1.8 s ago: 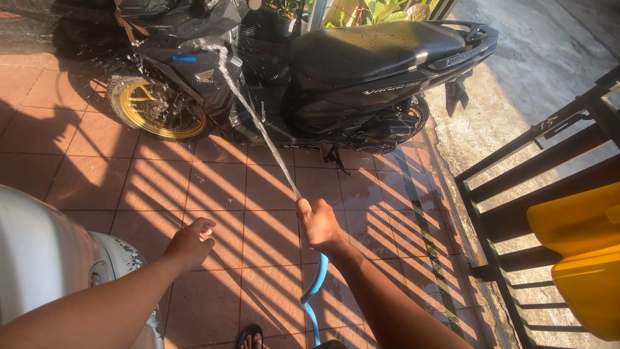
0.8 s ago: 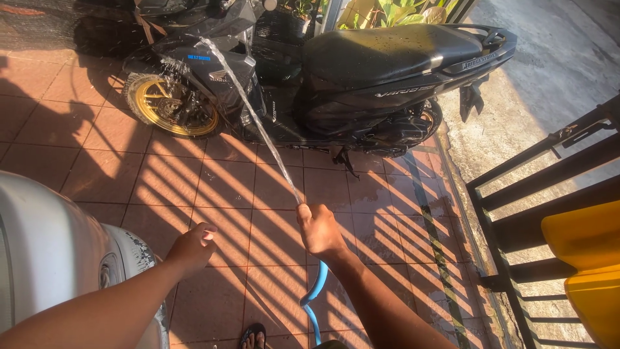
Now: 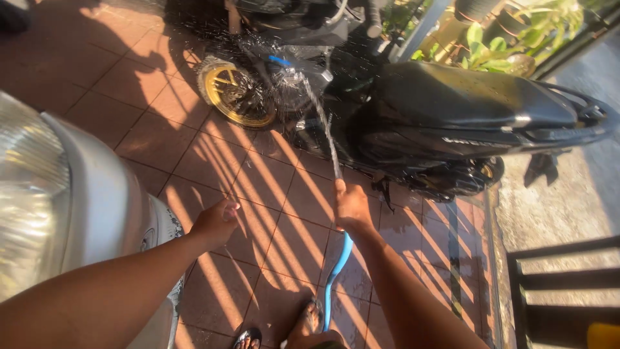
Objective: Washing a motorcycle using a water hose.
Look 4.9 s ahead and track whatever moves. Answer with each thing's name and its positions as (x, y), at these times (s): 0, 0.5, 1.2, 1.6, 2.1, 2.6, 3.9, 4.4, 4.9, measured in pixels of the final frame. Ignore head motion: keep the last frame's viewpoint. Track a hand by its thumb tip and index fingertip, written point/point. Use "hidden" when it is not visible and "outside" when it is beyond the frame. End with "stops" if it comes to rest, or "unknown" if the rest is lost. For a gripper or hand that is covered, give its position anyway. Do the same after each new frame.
blue water hose: (337, 269) (342, 294) (325, 273) (326, 260) (317, 253) (320, 262) (342, 236) (326, 218) (298, 203)
left hand: (237, 220)/(235, 207) (253, 209)/(254, 204) (277, 133)/(261, 133) (284, 129)/(271, 131) (280, 127)/(266, 129) (275, 126)/(272, 134) (325, 121)/(311, 100) (293, 106)/(286, 85) (256, 102)/(240, 90)
right hand: (338, 177)/(339, 204) (335, 212)/(337, 236) (321, 192)/(323, 208) (324, 184)/(326, 206) (312, 172)/(318, 196) (330, 185)/(328, 205) (340, 144)/(344, 161) (330, 136)/(331, 158) (293, 127)/(301, 151)

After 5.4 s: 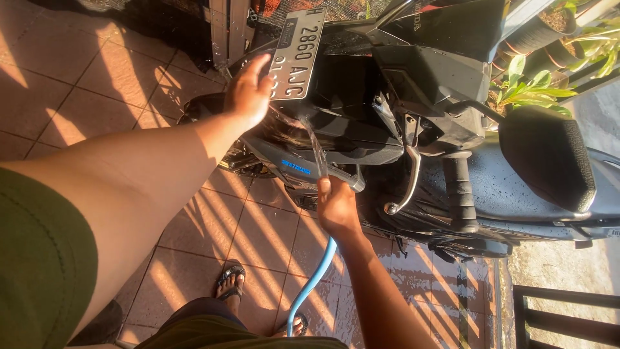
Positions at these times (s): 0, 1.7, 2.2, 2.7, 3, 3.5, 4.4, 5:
blue water hose: (316, 277) (321, 307) (320, 322) outside outside outside outside outside
left hand: (271, 81)/(265, 57) (354, 183)/(350, 184) (346, 151)/(328, 167) (331, 168)/(322, 171) (395, 230)/(390, 224) (460, 283)/(457, 269) (509, 317)/(487, 334) (459, 316)/(453, 330)
right hand: (323, 173)/(327, 197) (343, 216)/(339, 233) (415, 311)/(398, 324) unknown

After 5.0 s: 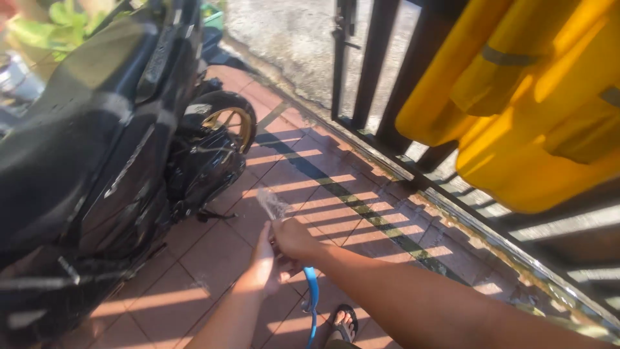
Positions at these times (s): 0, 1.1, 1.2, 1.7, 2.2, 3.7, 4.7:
blue water hose: (314, 291) (351, 239) (351, 239) (338, 244) (341, 238) (338, 262) (340, 259)
left hand: (265, 223)/(287, 231) (324, 185)/(328, 181) (322, 189)/(327, 185) (315, 176)/(329, 193) (287, 183)/(302, 193) (283, 212)/(302, 222) (287, 214)/(305, 222)
right hand: (273, 221)/(272, 240) (309, 195)/(307, 203) (310, 198)/(309, 204) (304, 173)/(311, 184) (318, 197)/(321, 202) (319, 198)/(323, 202) (324, 199)/(326, 203)

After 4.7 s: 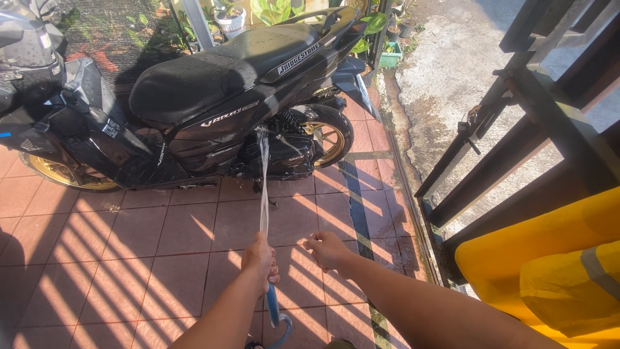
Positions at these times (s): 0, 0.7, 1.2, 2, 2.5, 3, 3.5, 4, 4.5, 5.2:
blue water hose: (273, 305) (294, 302) (311, 293) (286, 296) (277, 280) (288, 273) (302, 269) (299, 277) (299, 280) (263, 306)
left hand: (260, 234)/(268, 252) (292, 228)/(299, 247) (301, 216)/(309, 234) (277, 220)/(283, 239) (267, 198)/(273, 218) (290, 189)/(294, 207) (312, 175)/(316, 193) (314, 186)/(320, 205) (327, 196)/(328, 223) (251, 224)/(259, 242)
right hand: (304, 244)/(306, 248) (318, 248)/(320, 253) (324, 248)/(326, 253) (319, 248)/(323, 253) (319, 250)/(323, 255) (320, 248)/(324, 253) (334, 235)/(338, 243) (339, 248)/(343, 253) (338, 251)/(343, 256) (331, 253)/(335, 258)

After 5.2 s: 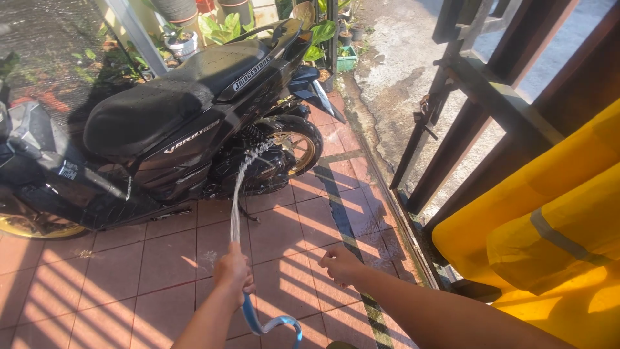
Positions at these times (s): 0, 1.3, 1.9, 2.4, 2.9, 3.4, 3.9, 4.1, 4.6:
blue water hose: (255, 325) (135, 323) (71, 322) (57, 292) (16, 281) (62, 245) (66, 218) (62, 209) (31, 201)
left hand: (235, 243)/(246, 260) (96, 257)/(108, 277) (13, 277)/(28, 287) outside/(7, 266) outside (32, 202)/(50, 216) (35, 170)/(54, 183) (17, 170)/(38, 180) outside/(4, 159)
right hand: (320, 262)/(325, 267) (142, 229)/(149, 227) (74, 240)/(79, 237) (58, 221)/(63, 222) (39, 206)/(49, 206) (26, 176)/(34, 181) (43, 161)/(62, 167) (54, 168)/(55, 170) (64, 175)/(69, 178)

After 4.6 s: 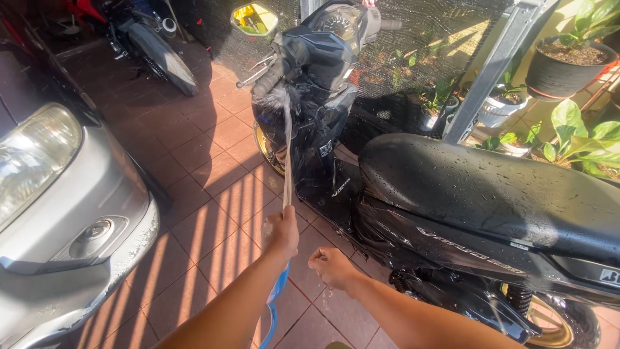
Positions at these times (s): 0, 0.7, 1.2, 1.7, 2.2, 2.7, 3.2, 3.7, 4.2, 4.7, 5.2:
blue water hose: (275, 293) (282, 275) (285, 262) (286, 258) (284, 256) (291, 235) (294, 234) (294, 235) (293, 244) (291, 267) (295, 266)
left hand: (289, 208)/(291, 225) (301, 177)/(304, 201) (303, 162)/(307, 184) (297, 151)/(302, 170) (295, 152)/(303, 172) (315, 114)/(317, 137) (326, 113)/(326, 136) (330, 114)/(332, 134) (319, 132)/(322, 152) (305, 183)/(306, 203) (311, 185)/(314, 200)
right hand: (311, 264)/(312, 267) (319, 259)/(319, 264) (324, 233)/(323, 238) (323, 178)/(321, 184) (315, 158)/(306, 165) (334, 194)/(327, 205) (342, 200)/(335, 211) (347, 206)/(341, 218) (343, 212)/(337, 224) (341, 217)/(336, 231) (348, 219)/(344, 232)

